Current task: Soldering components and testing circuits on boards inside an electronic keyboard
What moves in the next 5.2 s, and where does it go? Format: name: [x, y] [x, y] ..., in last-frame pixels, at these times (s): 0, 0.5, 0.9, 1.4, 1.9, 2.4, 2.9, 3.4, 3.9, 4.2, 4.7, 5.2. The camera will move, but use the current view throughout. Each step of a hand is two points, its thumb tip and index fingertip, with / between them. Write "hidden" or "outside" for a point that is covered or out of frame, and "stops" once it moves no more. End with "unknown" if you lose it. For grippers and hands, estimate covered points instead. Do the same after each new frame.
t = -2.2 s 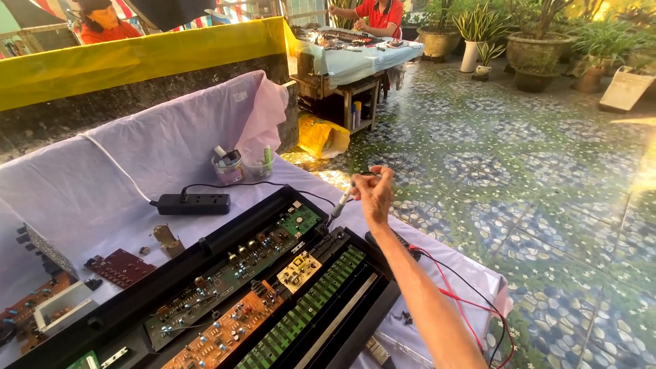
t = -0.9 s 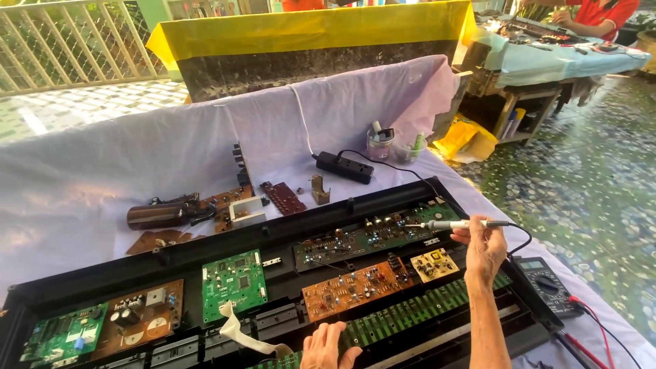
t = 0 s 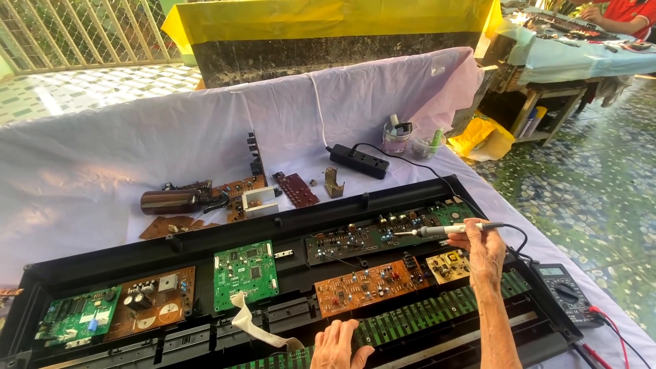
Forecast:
white and grey soldering iron: [444, 230] [443, 230] [443, 230] [442, 234] [450, 237] [385, 246] [385, 259] [379, 261] [383, 240] [365, 248] stops
left hand: [373, 343]/[357, 326] [372, 344]/[358, 327] [372, 343]/[357, 327] [370, 350]/[359, 329] outside/[239, 348] [135, 352]/[131, 345] outside/[184, 336] outside/[181, 333] [197, 365]/[184, 334] stops
right hand: [470, 222]/[465, 221] [469, 223]/[466, 221] [469, 223]/[467, 222] [468, 224]/[469, 224] [472, 224]/[473, 226] [414, 231]/[414, 228] [411, 233]/[412, 234] [403, 234]/[402, 235] [410, 229]/[412, 227] [385, 237]/[386, 236] stops

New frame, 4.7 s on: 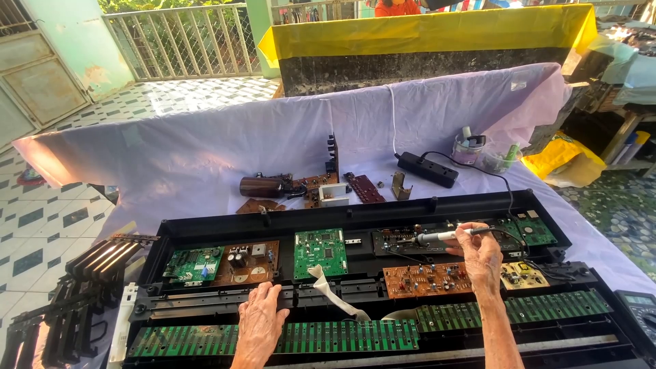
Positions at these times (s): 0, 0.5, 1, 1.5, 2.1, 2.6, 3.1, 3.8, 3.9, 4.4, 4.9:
white and grey soldering iron: [439, 236] [439, 236] [443, 233] [443, 234] [443, 234] [435, 237] [434, 237] [434, 236] [433, 241] [459, 250] [456, 249]
right hand: [459, 230]/[457, 229] [460, 228]/[459, 228] [463, 229]/[463, 228] [463, 229]/[462, 229] [463, 230]/[463, 229] [455, 230]/[455, 229] [454, 231]/[453, 230] [460, 227]/[461, 226] [459, 229]/[459, 228] [490, 230]/[485, 233] [486, 231]/[482, 231]

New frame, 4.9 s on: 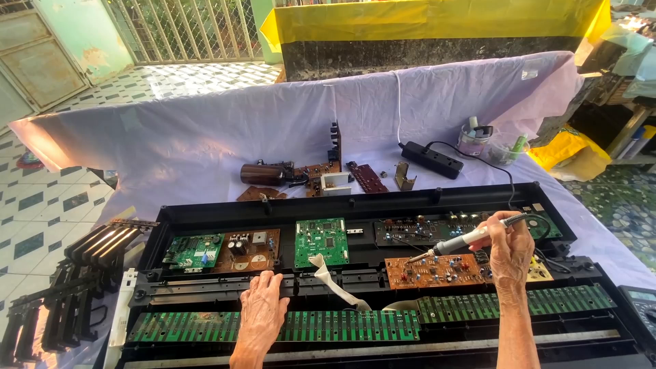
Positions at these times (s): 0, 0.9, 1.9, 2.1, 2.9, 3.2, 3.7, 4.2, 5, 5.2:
white and grey soldering iron: [461, 241] [471, 242] [476, 245] [477, 243] [475, 243] [476, 244] [469, 238] [366, 225] [353, 228] [350, 227]
left hand: [286, 301]/[282, 278] [286, 301]/[281, 278] [288, 301]/[282, 279] [287, 300]/[282, 281] [282, 299]/[282, 284] [281, 298]/[282, 283] [208, 271]/[213, 263] [176, 294]/[174, 284] [187, 290]/[184, 279] [189, 291]/[186, 278]
right hand: [493, 223]/[488, 223] [499, 221]/[497, 225] [503, 219]/[500, 223] [502, 218]/[500, 221] [500, 218]/[501, 219] [500, 217]/[500, 223] [512, 213]/[499, 221] [392, 215]/[393, 212] [370, 222]/[371, 219] [368, 222]/[369, 219]

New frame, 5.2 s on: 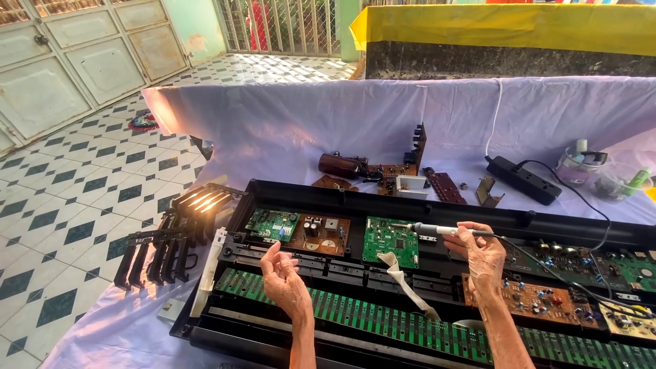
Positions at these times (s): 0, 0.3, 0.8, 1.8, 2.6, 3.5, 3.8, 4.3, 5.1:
white and grey soldering iron: [438, 230] [429, 232] [426, 231] [431, 233] [445, 233] [434, 236] [422, 231] [404, 222] [393, 210]
left hand: [281, 256]/[279, 245] [281, 256]/[280, 244] [282, 256]/[283, 245] [285, 254]/[285, 245] [289, 252]/[287, 245] [290, 257]/[293, 246] [282, 257]/[285, 246] [271, 260]/[274, 246] [263, 261]/[263, 249]
right hand: [459, 229]/[460, 226] [454, 228]/[449, 228] [448, 230]/[444, 229] [451, 229]/[447, 229] [466, 228]/[460, 229] [457, 230]/[453, 232] [451, 224]/[448, 227] [431, 213]/[426, 216] [420, 201]/[413, 204]

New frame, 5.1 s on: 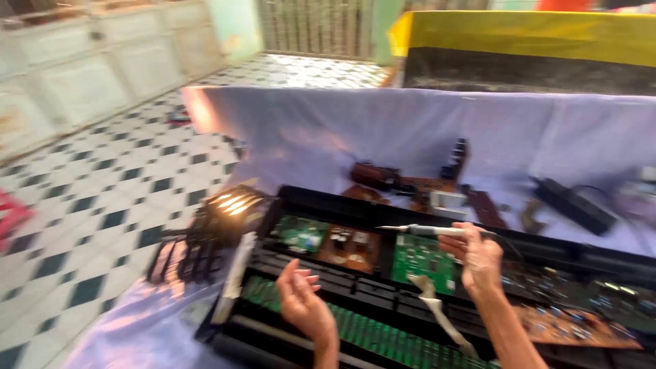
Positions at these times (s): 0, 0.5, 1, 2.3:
white and grey soldering iron: [432, 231] [520, 259] outside outside
long orange circuit board: [574, 328] [574, 328] [574, 328] [604, 346]
left hand: [294, 275]/[294, 262] [312, 270]/[314, 260] [330, 270]/[333, 262] [550, 353]/[533, 337]
right hand: [463, 224]/[454, 226] [576, 272]/[561, 266] outside outside

